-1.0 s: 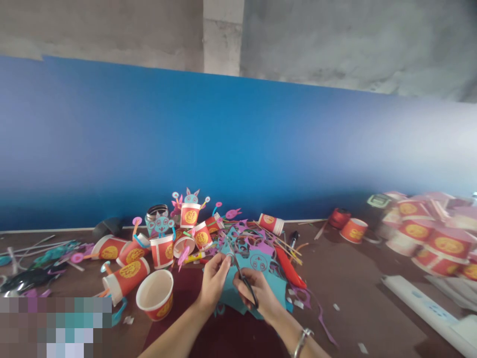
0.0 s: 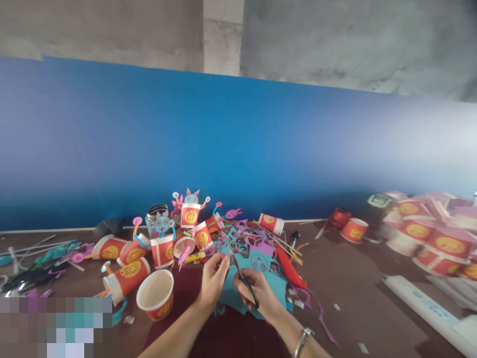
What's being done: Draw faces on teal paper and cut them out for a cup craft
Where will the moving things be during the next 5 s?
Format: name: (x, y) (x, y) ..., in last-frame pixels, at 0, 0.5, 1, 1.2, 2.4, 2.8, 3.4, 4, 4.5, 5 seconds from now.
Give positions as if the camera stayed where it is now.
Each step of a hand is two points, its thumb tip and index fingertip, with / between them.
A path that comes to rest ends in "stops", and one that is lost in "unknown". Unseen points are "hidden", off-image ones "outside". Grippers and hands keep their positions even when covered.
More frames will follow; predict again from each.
black-handled scissors: (244, 280) (244, 280) (242, 278) (242, 277) (241, 276) (241, 277) (241, 277) (267, 254) (269, 252) (277, 253)
left hand: (229, 256)/(226, 269) (231, 257)/(230, 270) (228, 256)/(226, 269) (228, 255)/(225, 268) (227, 255)/(225, 268) (228, 256)/(224, 270) (228, 254)/(224, 268) (226, 259)/(227, 268) (220, 273)/(222, 270) (237, 266)/(232, 284)
right hand: (231, 282)/(237, 288) (231, 281)/(235, 288) (231, 282)/(237, 288) (231, 282)/(237, 289) (232, 283)/(236, 291) (232, 284)/(236, 291) (232, 284)/(238, 290) (268, 262)/(267, 254) (273, 263)/(268, 253) (270, 250)/(271, 246)

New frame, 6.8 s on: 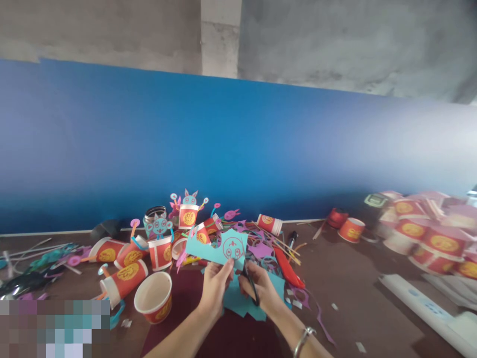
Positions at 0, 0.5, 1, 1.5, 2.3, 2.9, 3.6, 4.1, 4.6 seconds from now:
left hand: (234, 259)/(230, 276) (236, 261)/(233, 275) (238, 262)/(234, 281) (237, 262)/(235, 276) (235, 261)/(234, 272) (233, 258)/(231, 268) (233, 257)/(230, 267) (232, 256)/(227, 266) (229, 255)/(226, 260)
right hand: (234, 280)/(241, 279) (234, 279)/(239, 277) (235, 276)/(234, 271) (236, 274)/(234, 273) (236, 274)/(239, 278) (235, 274)/(241, 281) (236, 272)/(240, 276) stops

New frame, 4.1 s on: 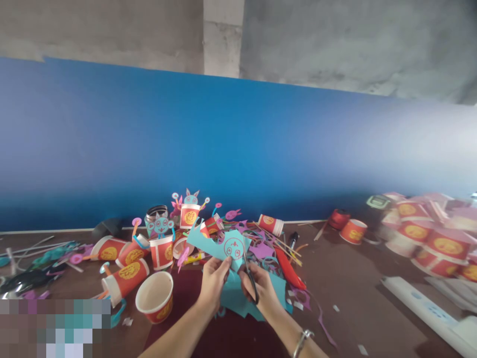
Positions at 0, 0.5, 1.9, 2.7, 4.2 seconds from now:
left hand: (233, 256)/(229, 266) (231, 255)/(228, 260) (232, 257)/(228, 254) (232, 256)/(230, 247) (235, 262)/(233, 258)
right hand: (239, 271)/(240, 278) (236, 271)/(239, 277) (239, 270)/(244, 257) (239, 271)/(244, 253) (233, 280)/(237, 259)

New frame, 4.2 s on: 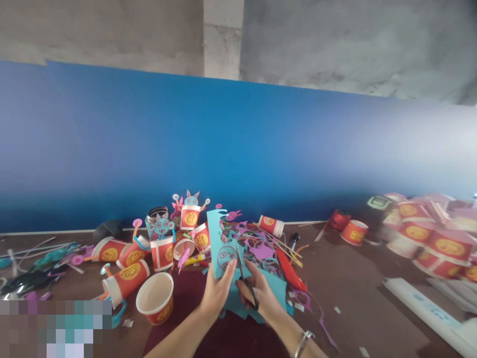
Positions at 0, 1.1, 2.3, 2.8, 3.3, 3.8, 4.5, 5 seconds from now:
left hand: (236, 263)/(234, 259) (234, 258)/(233, 273) (233, 258)/(229, 275) (230, 255)/(232, 271) (231, 256)/(230, 274) (231, 255)/(228, 269) stops

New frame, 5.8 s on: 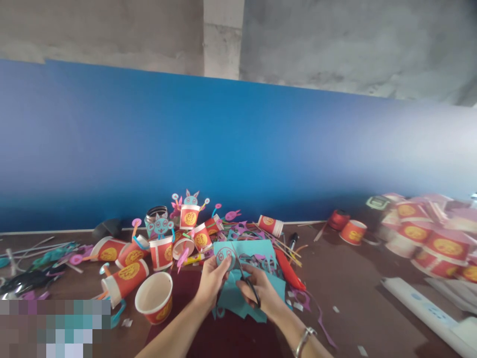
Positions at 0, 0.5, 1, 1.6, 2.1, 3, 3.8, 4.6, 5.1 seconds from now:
left hand: (232, 255)/(229, 268) (230, 254)/(229, 262) (232, 256)/(230, 265) (234, 256)/(234, 265) (233, 256)/(232, 266) (224, 251)/(224, 259) (235, 258)/(231, 260) stops
right hand: (234, 282)/(233, 269) (234, 281)/(233, 269) (236, 282)/(238, 268) (236, 282)/(237, 285) (239, 282)/(251, 301) (239, 284)/(235, 289) stops

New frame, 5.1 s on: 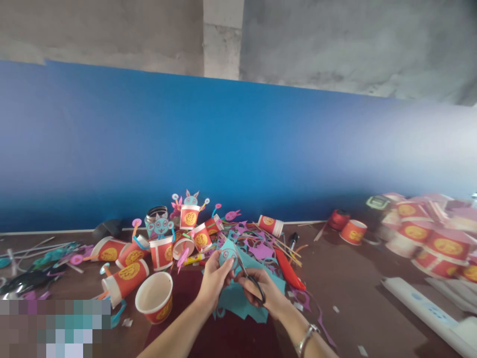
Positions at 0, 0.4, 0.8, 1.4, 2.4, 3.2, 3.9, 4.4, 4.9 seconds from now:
right hand: (238, 277)/(235, 286) (238, 277)/(237, 285) (238, 278)/(237, 283) (241, 278)/(241, 285) (244, 279)/(244, 285) (243, 282)/(244, 287) (243, 283)/(243, 288) (245, 282)/(246, 289) (246, 285)/(248, 292)

